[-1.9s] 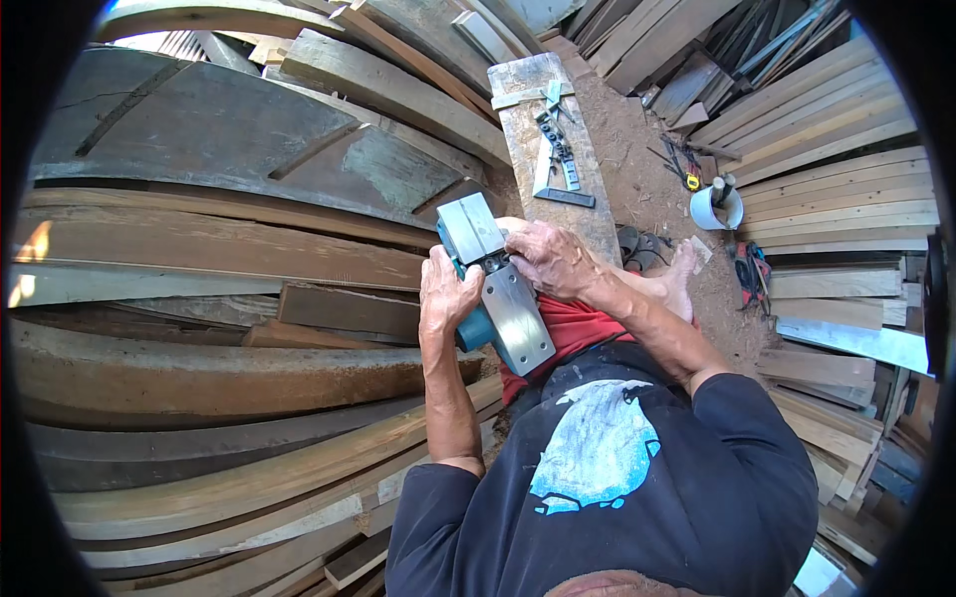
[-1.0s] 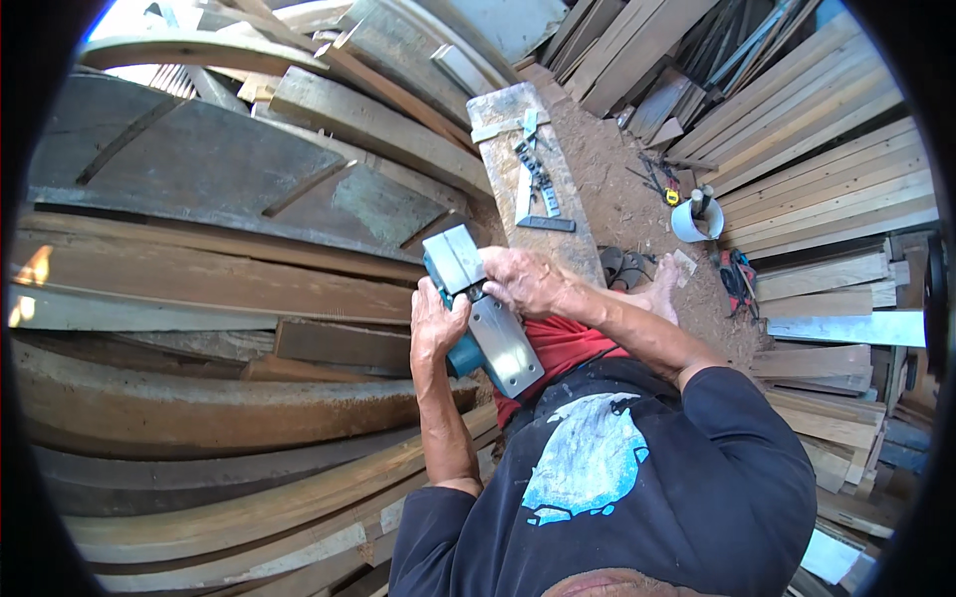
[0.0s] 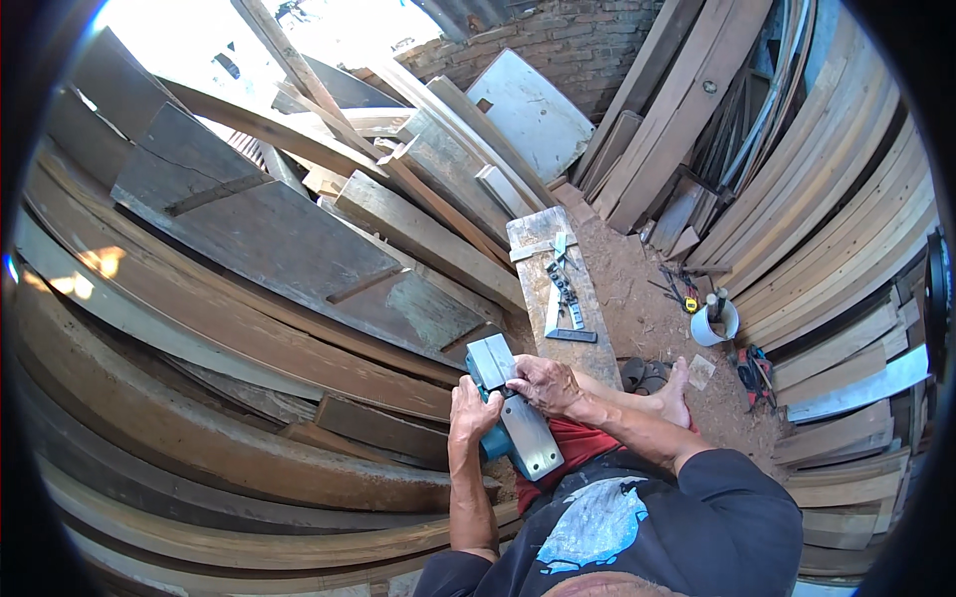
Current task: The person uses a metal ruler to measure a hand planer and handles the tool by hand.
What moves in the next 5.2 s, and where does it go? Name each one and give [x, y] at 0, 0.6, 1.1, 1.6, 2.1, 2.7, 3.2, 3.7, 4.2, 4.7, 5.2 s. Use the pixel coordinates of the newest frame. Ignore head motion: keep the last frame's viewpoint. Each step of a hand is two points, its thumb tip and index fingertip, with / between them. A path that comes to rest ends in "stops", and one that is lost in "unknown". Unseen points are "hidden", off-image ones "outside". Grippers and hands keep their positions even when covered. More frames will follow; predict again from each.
right hand: [513, 385]/[519, 375] [516, 383]/[523, 376] [521, 387]/[521, 376] [512, 384]/[517, 375] [515, 383]/[514, 375] [520, 387]/[520, 378] [521, 381]/[519, 370] [538, 380]/[533, 369] [523, 385]/[518, 376] [527, 380]/[521, 370] [551, 357]/[547, 349]

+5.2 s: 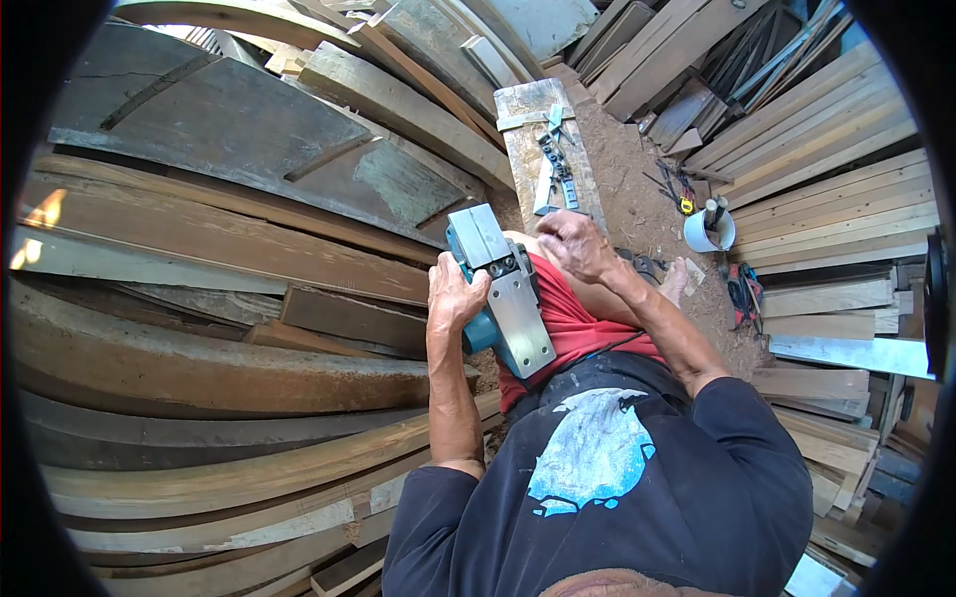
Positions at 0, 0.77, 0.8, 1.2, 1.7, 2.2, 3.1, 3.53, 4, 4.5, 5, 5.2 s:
right hand: [543, 237]/[539, 227] [511, 266]/[511, 259] [510, 267]/[510, 259] [508, 269]/[508, 259] [522, 271]/[512, 258] [511, 265]/[504, 254] [563, 211]/[564, 210] [583, 225]/[577, 217] [572, 218]/[572, 210] [553, 151]/[549, 147] [557, 160]/[560, 147] [540, 222]/[553, 212]

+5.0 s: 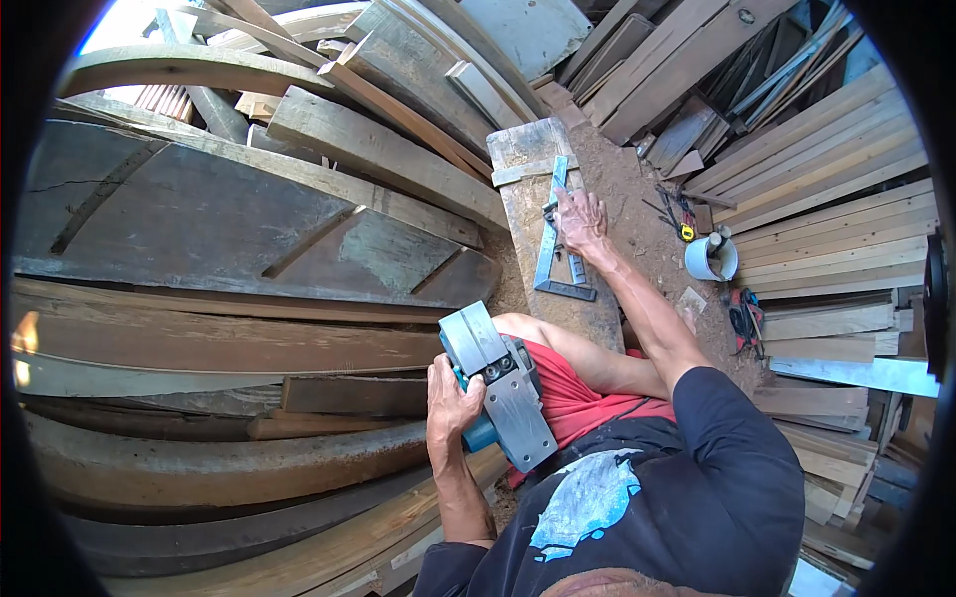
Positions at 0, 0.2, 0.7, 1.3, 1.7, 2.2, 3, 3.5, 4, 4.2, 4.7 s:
teal electric hand planer: [496, 385] [496, 383] [496, 382] [496, 379] [497, 380] [497, 379] [501, 377] [511, 367] [515, 362] [515, 363] [522, 368]
metal try square ruler with dark handle: [545, 257] [545, 257] [541, 247] [542, 252] [539, 259] [538, 255] [551, 281] [649, 351] [677, 387] [659, 375] [596, 419]
left hand: [475, 378]/[458, 361] [474, 375]/[459, 359] [473, 372]/[456, 357] [473, 370]/[457, 354] [473, 372]/[457, 357] [474, 371]/[459, 356] [478, 364]/[458, 354] [494, 349]/[460, 338] [500, 345]/[457, 330] [500, 349]/[459, 334] [505, 351]/[465, 336]
right hand: [558, 215]/[560, 200] [541, 286]/[554, 272] [520, 285]/[541, 275] [528, 290]/[547, 281] [531, 293]/[550, 287] [537, 295]/[551, 284] [567, 322]/[575, 301] [635, 381]/[644, 370] [663, 419]/[669, 399] [677, 411]/[680, 399] [647, 418]/[653, 409]

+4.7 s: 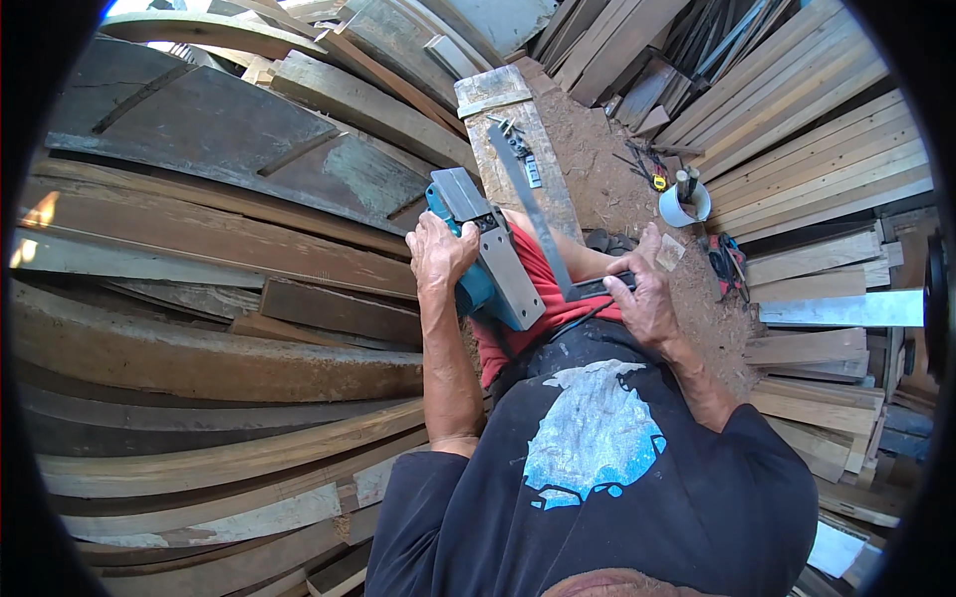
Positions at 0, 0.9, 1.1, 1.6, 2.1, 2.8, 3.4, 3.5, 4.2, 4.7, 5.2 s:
metal try square ruler with dark handle: [545, 239] [516, 249] [522, 249] [525, 250] [511, 249] [509, 248] [505, 248] [509, 246] [526, 243] stops
left hand: [466, 228]/[431, 224] [472, 228]/[437, 225] [478, 228]/[440, 222] [482, 226]/[443, 222] [480, 229]/[443, 223] [452, 211]/[438, 221] [445, 209]/[436, 216] [447, 208]/[437, 212] stops
right hand: [612, 279]/[616, 270] [589, 285]/[592, 275] [592, 286]/[595, 277] [596, 285]/[598, 278] [589, 289]/[592, 280] [589, 286]/[592, 280] [585, 290]/[588, 285] [588, 289]/[591, 283] [603, 288]/[605, 284] stops

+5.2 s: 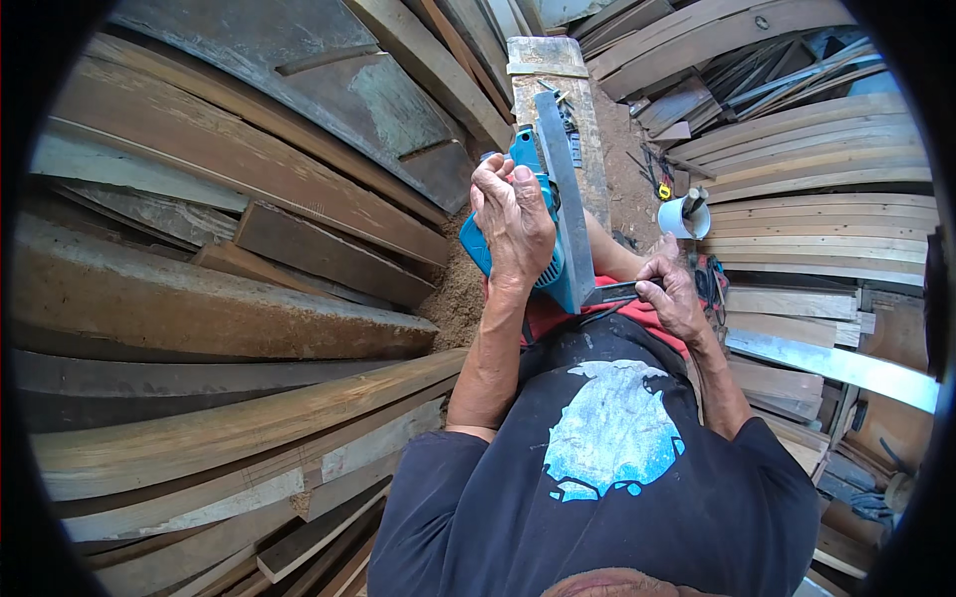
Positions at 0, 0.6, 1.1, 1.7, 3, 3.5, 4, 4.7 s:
metal try square ruler with dark handle: [572, 219] [572, 221] [591, 209] [570, 215] stops
right hand: [640, 285]/[644, 284] [639, 286]/[643, 285] [651, 273]/[657, 270] [633, 274]/[637, 271] stops

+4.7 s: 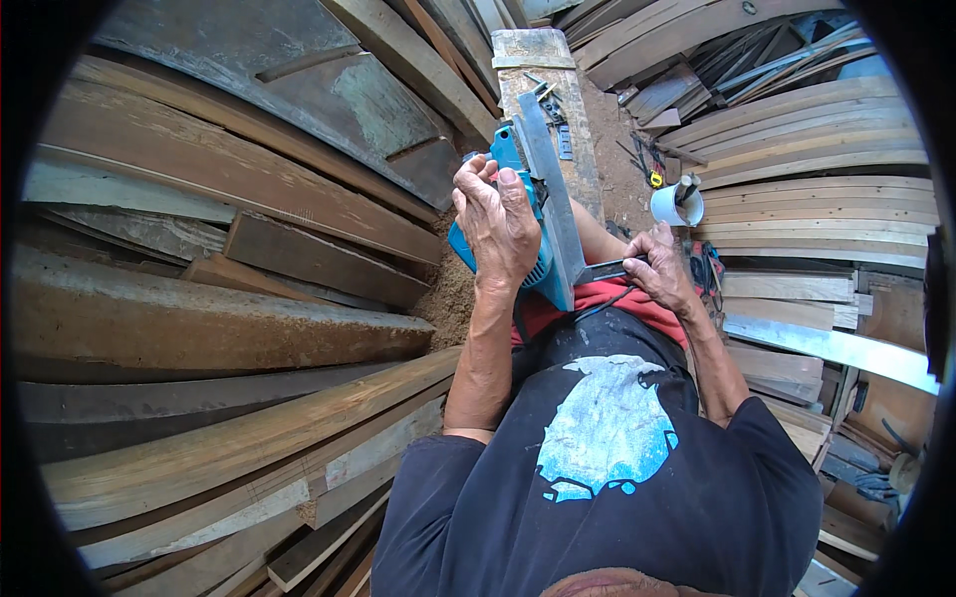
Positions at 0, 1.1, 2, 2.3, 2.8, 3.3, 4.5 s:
metal try square ruler with dark handle: [560, 210] [527, 169] [540, 137] stops
right hand: [627, 262]/[632, 261] [580, 184]/[586, 170] [525, 190]/[522, 179] [518, 194]/[520, 184] [518, 194]/[521, 190] [516, 189]/[517, 185] [513, 194]/[511, 185]

